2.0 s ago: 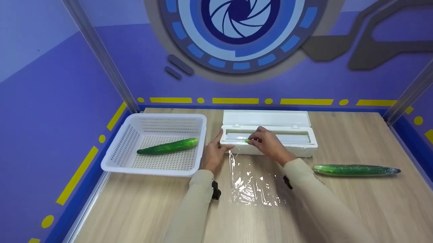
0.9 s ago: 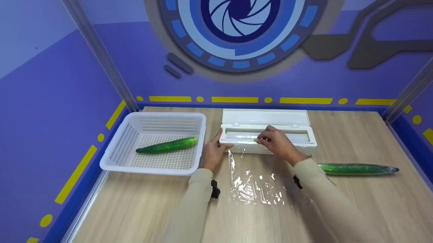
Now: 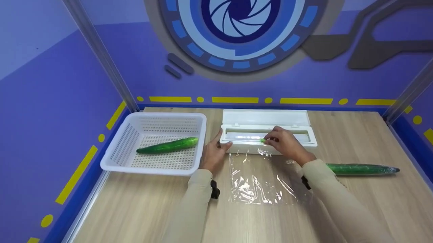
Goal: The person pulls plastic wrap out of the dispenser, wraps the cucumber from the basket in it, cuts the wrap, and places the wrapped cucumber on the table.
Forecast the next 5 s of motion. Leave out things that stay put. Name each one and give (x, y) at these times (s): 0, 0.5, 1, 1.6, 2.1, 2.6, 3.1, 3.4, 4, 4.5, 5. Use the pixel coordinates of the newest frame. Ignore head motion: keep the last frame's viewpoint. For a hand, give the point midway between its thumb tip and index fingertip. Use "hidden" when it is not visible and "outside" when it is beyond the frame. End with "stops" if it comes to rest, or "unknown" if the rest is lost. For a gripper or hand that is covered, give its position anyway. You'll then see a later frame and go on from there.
right hand: (266, 144) (268, 143) (269, 143) (271, 144) (272, 143) (273, 144) (273, 144) (273, 144) (275, 144) (279, 145) (283, 148)

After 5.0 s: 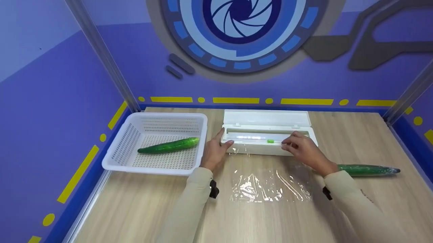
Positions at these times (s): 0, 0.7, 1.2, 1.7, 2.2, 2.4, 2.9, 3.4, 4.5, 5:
green cucumber: (169, 146) (169, 146) (169, 146) (169, 146) (170, 145) (170, 146) (170, 146) (169, 145) (178, 133) (201, 133)
left hand: (230, 136) (229, 131) (209, 123) (184, 128) (167, 140) (165, 145) (165, 153) (165, 153) (174, 139) (195, 139)
right hand: (284, 148) (293, 159) (302, 176) (303, 185) stops

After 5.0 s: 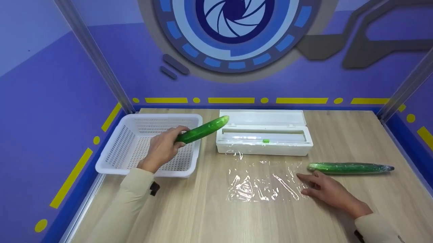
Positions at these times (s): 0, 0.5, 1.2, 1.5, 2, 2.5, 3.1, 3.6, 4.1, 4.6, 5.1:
green cucumber: (196, 134) (214, 142) (249, 157) (260, 163) (267, 174) (271, 181) (272, 184) stops
left hand: (190, 140) (207, 146) (239, 159) (250, 165) (257, 175) (264, 182) stops
right hand: (300, 185) (301, 185) (301, 185) (301, 185) (302, 188) (300, 186) (301, 186) (311, 194) (308, 200) stops

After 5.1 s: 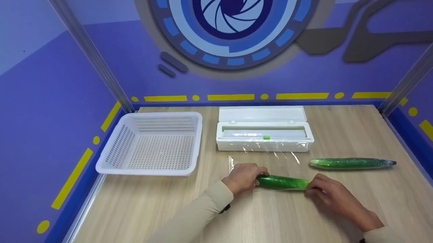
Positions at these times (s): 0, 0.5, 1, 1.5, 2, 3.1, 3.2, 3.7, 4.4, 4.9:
left hand: (265, 181) (265, 182) (265, 182) (265, 181) (266, 181) (249, 198) (244, 201) (237, 186) (240, 170) (239, 173)
right hand: (309, 194) (309, 178) (308, 173) (307, 177) (304, 183) (302, 185) stops

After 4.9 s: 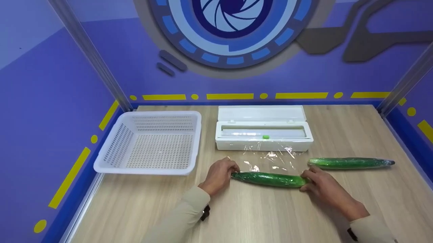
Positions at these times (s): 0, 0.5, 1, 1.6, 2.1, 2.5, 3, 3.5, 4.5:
green cucumber: (270, 179) (270, 178) (270, 176) (270, 174) (269, 173) (268, 172) (269, 171) (267, 169) (267, 167)
right hand: (301, 187) (301, 182) (301, 177) (300, 179) (300, 177) (299, 177) (299, 176) (298, 172) (299, 172)

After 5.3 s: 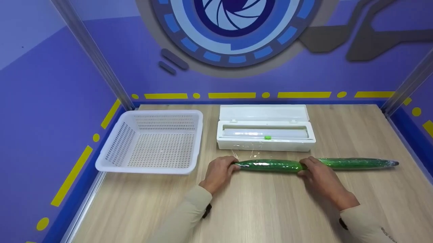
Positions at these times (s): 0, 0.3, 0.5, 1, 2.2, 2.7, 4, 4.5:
left hand: (242, 167) (242, 170) (242, 168) (242, 167) (241, 167) (241, 168) (241, 165) (238, 158)

